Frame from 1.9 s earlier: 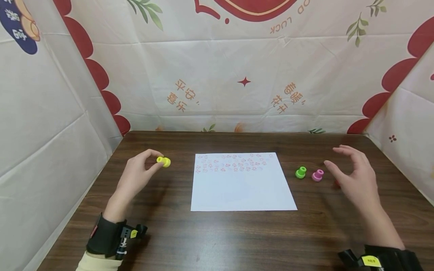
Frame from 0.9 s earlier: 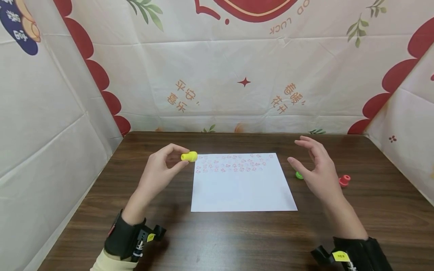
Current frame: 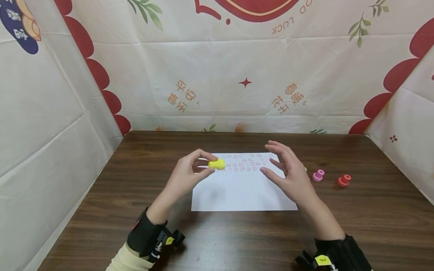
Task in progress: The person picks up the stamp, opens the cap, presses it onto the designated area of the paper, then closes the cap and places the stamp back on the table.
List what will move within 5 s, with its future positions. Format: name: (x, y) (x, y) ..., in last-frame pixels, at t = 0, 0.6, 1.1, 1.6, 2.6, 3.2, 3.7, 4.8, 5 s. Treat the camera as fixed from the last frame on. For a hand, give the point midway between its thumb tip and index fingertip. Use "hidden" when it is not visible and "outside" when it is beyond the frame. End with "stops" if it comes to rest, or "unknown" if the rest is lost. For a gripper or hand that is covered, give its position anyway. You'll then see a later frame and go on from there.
yellow stamp: (216, 164) (226, 172) (230, 177) (233, 179) (236, 181) (237, 181) (236, 180) (224, 168) (225, 169)
yellow stamp cap: (222, 164) (233, 173) (237, 178) (240, 179) (243, 182) (244, 181) (244, 180) (254, 171) (254, 172)
left hand: (222, 166) (232, 173) (237, 178) (239, 180) (242, 183) (243, 183) (242, 181) (230, 170) (230, 170)
right hand: (270, 158) (256, 167) (252, 175) (247, 178) (243, 182) (246, 183) (247, 183) (258, 173) (258, 173)

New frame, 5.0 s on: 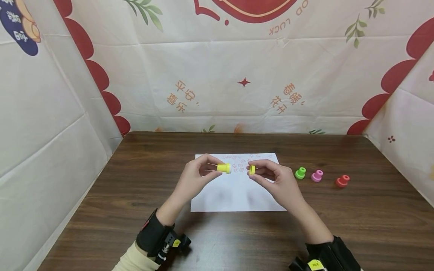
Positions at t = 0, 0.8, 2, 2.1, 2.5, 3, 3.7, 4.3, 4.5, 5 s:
yellow stamp: (224, 168) (223, 165) (234, 160) (235, 159) (241, 158) (251, 156) (264, 155) (267, 157) (268, 159) (268, 164)
yellow stamp cap: (252, 170) (259, 167) (272, 165) (271, 165) (271, 164) (272, 161) (276, 161) (279, 161) stops
left hand: (228, 169) (229, 166) (239, 160) (240, 159) (246, 157) (256, 155) (271, 155) (276, 156) (276, 158) (276, 162)
right hand: (257, 172) (264, 169) (275, 167) (276, 167) (275, 165) (277, 162) (281, 161) (283, 162) stops

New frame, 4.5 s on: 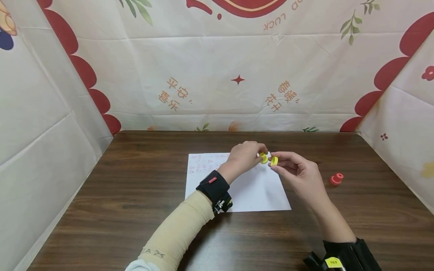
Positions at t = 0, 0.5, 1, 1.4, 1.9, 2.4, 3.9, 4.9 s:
yellow stamp: (263, 158) (262, 163) (264, 165) (265, 166) (265, 167) hidden (238, 148) (226, 159)
yellow stamp cap: (274, 161) (275, 161) (277, 162) (276, 161) (275, 161) (277, 162) (269, 160) (262, 161)
left hand: (271, 157) (271, 162) (272, 164) (272, 164) (271, 166) (271, 167) (247, 148) (234, 159)
right hand: (278, 163) (279, 163) (280, 163) (280, 163) (280, 163) (280, 163) (274, 161) (265, 163)

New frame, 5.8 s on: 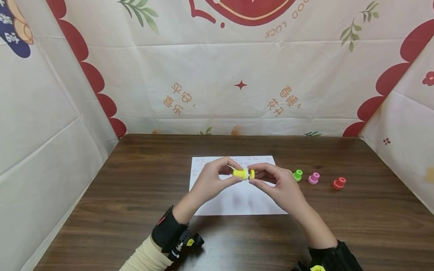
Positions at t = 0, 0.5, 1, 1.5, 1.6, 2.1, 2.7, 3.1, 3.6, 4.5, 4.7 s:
yellow stamp: (240, 174) (243, 177) (243, 177) (244, 177) (247, 174) (264, 166) (289, 162) (311, 157) (331, 158) (345, 173) (346, 174)
yellow stamp cap: (252, 175) (250, 177) (250, 177) (251, 177) (254, 174) (269, 169) (293, 166) (312, 163) (330, 162) (339, 175) (341, 176)
left hand: (248, 175) (251, 178) (251, 178) (246, 176) (239, 173) (218, 165) (203, 163) (193, 162) (187, 162) stops
right hand: (256, 176) (255, 179) (253, 179) (254, 177) (256, 175) (271, 169) (295, 165) (318, 161) (337, 158) (353, 174) (354, 175)

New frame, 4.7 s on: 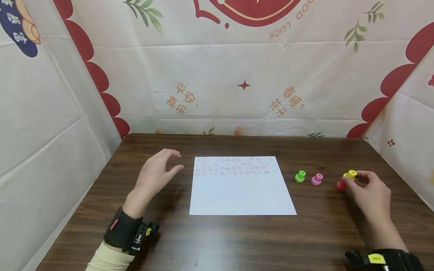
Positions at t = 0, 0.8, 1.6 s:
yellow stamp: (351, 175) (359, 176) (353, 183)
right hand: (359, 176) (368, 179) (362, 183)

